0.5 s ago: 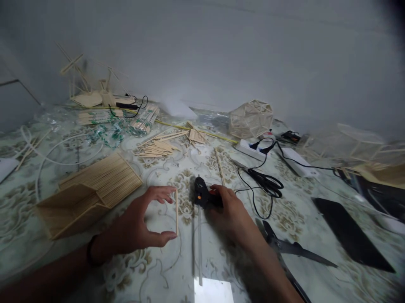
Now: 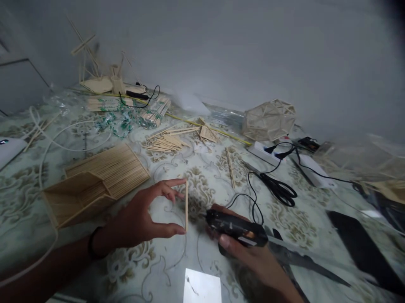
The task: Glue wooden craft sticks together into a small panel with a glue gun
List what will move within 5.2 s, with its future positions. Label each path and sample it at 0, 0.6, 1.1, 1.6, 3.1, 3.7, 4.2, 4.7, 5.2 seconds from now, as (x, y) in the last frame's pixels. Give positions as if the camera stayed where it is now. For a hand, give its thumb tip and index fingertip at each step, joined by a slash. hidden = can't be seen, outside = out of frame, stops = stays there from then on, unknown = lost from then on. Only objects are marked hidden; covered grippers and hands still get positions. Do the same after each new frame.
short wooden stick: (187, 206) (188, 209) (189, 209) (191, 212) (195, 223) (197, 229) (198, 234) stops
black hot glue gun: (235, 228) (228, 241) (227, 241) (227, 239) (232, 232) (234, 230) (237, 228) stops
left hand: (183, 232)/(171, 205) (186, 235)/(172, 213) (186, 235)/(174, 215) (186, 240)/(175, 217) (188, 263)/(175, 234) (187, 267)/(172, 244) (186, 273)/(166, 249) (185, 276)/(165, 253) (187, 275)/(163, 254)
right hand: (215, 232)/(209, 215) (207, 254)/(201, 226) (207, 254)/(200, 227) (207, 250)/(200, 226) (207, 235)/(204, 227) (210, 231)/(208, 227) (212, 228)/(211, 228) stops

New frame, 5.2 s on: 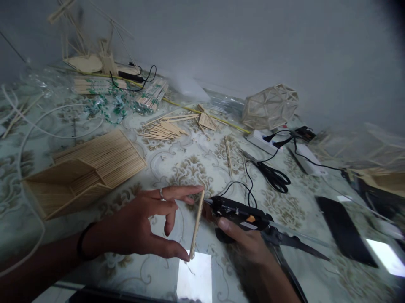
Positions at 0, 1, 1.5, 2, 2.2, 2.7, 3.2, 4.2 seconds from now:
short wooden stick: (197, 223) (198, 228) (190, 207) (192, 220) (190, 217) (181, 198) (184, 201) (187, 205)
black hot glue gun: (240, 215) (242, 212) (229, 195) (224, 176) stops
short wooden stick: hidden hidden hidden hidden hidden (170, 147) (211, 186) (197, 211)
left hand: (186, 260)/(161, 241) (189, 267)/(159, 242) (181, 241)/(155, 227) (185, 262)/(156, 238) (184, 260)/(155, 235) (177, 225)/(153, 217) (175, 228)/(156, 219) (178, 236)/(161, 223)
right hand: (212, 215)/(208, 214) (215, 210)/(208, 209) (210, 193)/(213, 198) (188, 154)/(186, 153) (156, 143)/(158, 136) (172, 156)/(173, 151) (202, 207)/(206, 198) (181, 239)/(209, 187)

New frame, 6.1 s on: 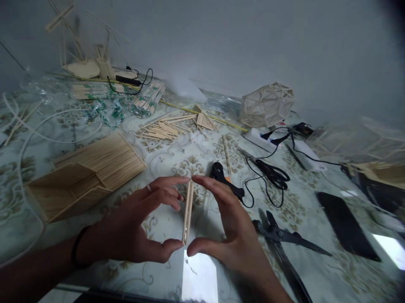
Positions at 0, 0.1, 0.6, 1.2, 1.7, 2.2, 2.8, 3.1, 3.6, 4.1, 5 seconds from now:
short wooden stick: (187, 212) (187, 213) (186, 213) (186, 214) (185, 216) (186, 217) (186, 216) (185, 217) (185, 215) (184, 217) (174, 200)
short wooden stick: (189, 213) (189, 214) (189, 214) (188, 215) (188, 217) (188, 217) (188, 217) (188, 218) (188, 216) (187, 218) (177, 201)
left hand: (174, 238)/(178, 213) (174, 240)/(179, 213) (177, 240)/(181, 210) (175, 241)/(183, 211) (174, 241)/(180, 213) (175, 242)/(181, 213) (173, 240)/(180, 213) (176, 241)/(183, 204) (174, 243)/(182, 200) (172, 241)/(184, 201) (168, 220)/(174, 189)
right hand: (182, 254)/(203, 183) (182, 253)/(202, 184) (183, 253)/(204, 183) (182, 243)/(203, 185) (181, 245)/(202, 187) (182, 248)/(201, 189) (184, 247)/(203, 188) (183, 247)/(202, 187) (184, 249)/(202, 188) (183, 248)/(201, 187) (241, 175)/(236, 186)

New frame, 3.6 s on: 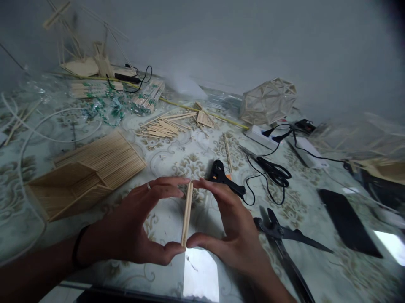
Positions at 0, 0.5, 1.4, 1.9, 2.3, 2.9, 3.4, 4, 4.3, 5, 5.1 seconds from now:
short wooden stick: (186, 214) (185, 215) (175, 199) (177, 198) (176, 193) (179, 194) (180, 194) (180, 195) (180, 196) (182, 201) (183, 202)
black hot glue gun: (221, 174) (221, 174) (221, 174) (220, 177) (222, 188) (227, 228) (221, 229) (221, 225) (222, 223) (223, 219) (224, 218)
short wooden stick: (189, 215) (188, 216) (178, 199) (180, 198) (179, 193) (182, 193) (182, 194) (183, 195) (183, 196) (185, 201) (185, 202)
left hand: (175, 241)/(183, 199) (173, 240)/(184, 199) (168, 218)/(174, 187) (170, 220)/(172, 190) (173, 218)/(173, 184) (180, 226)/(172, 187) (181, 228)/(172, 186) (180, 230)/(174, 187) (181, 230)/(175, 188) (182, 237)/(176, 190) (182, 237)/(176, 190)
right hand: (185, 247)/(203, 186) (184, 246)/(202, 185) (242, 173)/(238, 184) (226, 188)/(222, 176) unknown

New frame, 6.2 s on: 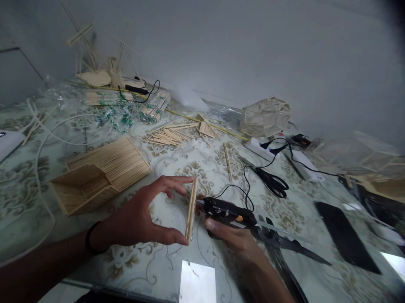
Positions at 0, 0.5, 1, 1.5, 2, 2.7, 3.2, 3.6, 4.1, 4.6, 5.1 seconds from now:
short wooden stick: (190, 210) (191, 211) (191, 214) (193, 219) (193, 221) (186, 216) (176, 213) (174, 198) (179, 198) (178, 194) (180, 198)
black hot glue gun: (228, 214) (229, 214) (231, 213) (233, 210) (234, 208) (224, 185) (228, 185) stops
short wooden stick: (193, 210) (193, 211) (194, 214) (196, 219) (197, 222) (189, 216) (180, 213) (178, 198) (181, 198) (181, 195) (182, 198)
short wooden stick: hidden hidden hidden hidden hidden hidden hidden hidden (211, 166) (194, 213) (197, 208)
left hand: (184, 247)/(183, 198) (185, 249)/(185, 199) (185, 253)/(185, 201) (185, 257)/(186, 205) (187, 259)/(188, 204) (182, 247)/(183, 205) (176, 239)/(181, 194) (171, 219)/(177, 179) (173, 218)/(177, 187) (173, 213)/(176, 190) (174, 217)/(180, 192)
right hand: (203, 219)/(200, 202) (204, 223)/(199, 201) (204, 216)/(200, 201) (206, 212)/(200, 207) (208, 208)/(201, 203) (218, 191)/(226, 186) (162, 152)/(163, 145) (154, 145)/(157, 138) (215, 175)/(210, 175) (189, 198)/(188, 199) (198, 227)/(187, 191)

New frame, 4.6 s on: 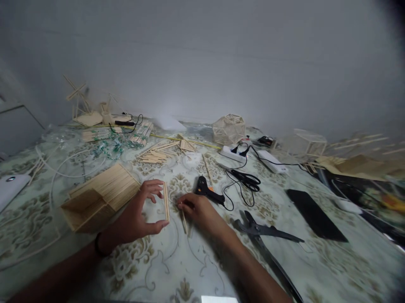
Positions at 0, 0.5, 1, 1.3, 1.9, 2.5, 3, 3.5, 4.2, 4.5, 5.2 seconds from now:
short wooden stick: (165, 202) (166, 204) (168, 210) (169, 214) (171, 215) (170, 215) (171, 217) (171, 218) (171, 217) (172, 220) (168, 224)
short wooden stick: (167, 202) (168, 204) (169, 210) (171, 213) (173, 215) (172, 215) (173, 217) (173, 218) (173, 217) (173, 220) (170, 225)
short wooden stick: (184, 219) (187, 215) (177, 212) (175, 214) (174, 214) (175, 215) (175, 217) (175, 218) (175, 217) (175, 221) (172, 226)
left hand: (164, 219)/(162, 198) (164, 222)/(164, 198) (164, 232)/(167, 200) (166, 236)/(168, 201) (168, 239)/(169, 202) (168, 242)/(169, 204) (167, 242)/(170, 204) (166, 242)/(173, 204) (168, 241)/(172, 199) (167, 237)/(174, 203) (165, 246)/(173, 211)
right hand: (178, 206)/(177, 207) (190, 232)/(176, 201) (177, 242)/(186, 185) (175, 247)/(186, 187) (173, 248)/(185, 189) (173, 246)/(186, 188) (170, 244)/(184, 190) (172, 244)/(184, 192) (172, 243)/(179, 192) (197, 193)/(198, 190) (176, 235)/(174, 209)

